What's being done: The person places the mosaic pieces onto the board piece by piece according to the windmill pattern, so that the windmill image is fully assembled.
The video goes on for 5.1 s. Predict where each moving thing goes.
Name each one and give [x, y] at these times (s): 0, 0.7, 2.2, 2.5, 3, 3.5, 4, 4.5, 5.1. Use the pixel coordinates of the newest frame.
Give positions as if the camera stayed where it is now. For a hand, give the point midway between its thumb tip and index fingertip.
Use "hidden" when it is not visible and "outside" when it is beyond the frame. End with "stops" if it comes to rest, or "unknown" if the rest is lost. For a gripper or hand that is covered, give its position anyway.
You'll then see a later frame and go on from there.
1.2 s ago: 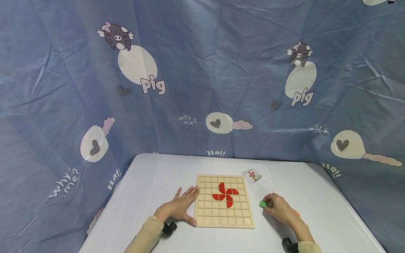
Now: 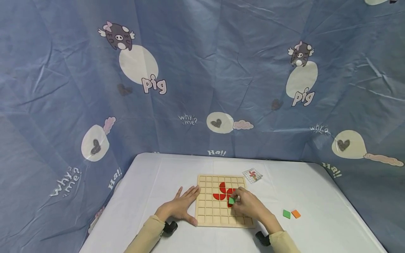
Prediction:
green square tile: [232, 201] [224, 203] stops
orange square tile: [296, 214] [296, 214] [296, 214] [296, 214] [296, 213] [296, 213] [296, 213] [293, 209] [266, 202]
right hand: [229, 202] [220, 203] [227, 201] [245, 203] [277, 207] [291, 213] [291, 215] [287, 210] [261, 203]

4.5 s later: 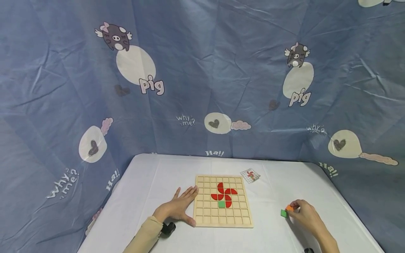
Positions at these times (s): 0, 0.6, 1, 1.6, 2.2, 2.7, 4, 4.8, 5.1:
orange square tile: [290, 208] [264, 202] [238, 206] [224, 211] stops
right hand: [285, 210] [259, 203] [234, 207] [219, 212] [218, 211] [218, 212] [250, 208] [279, 215] [280, 216]

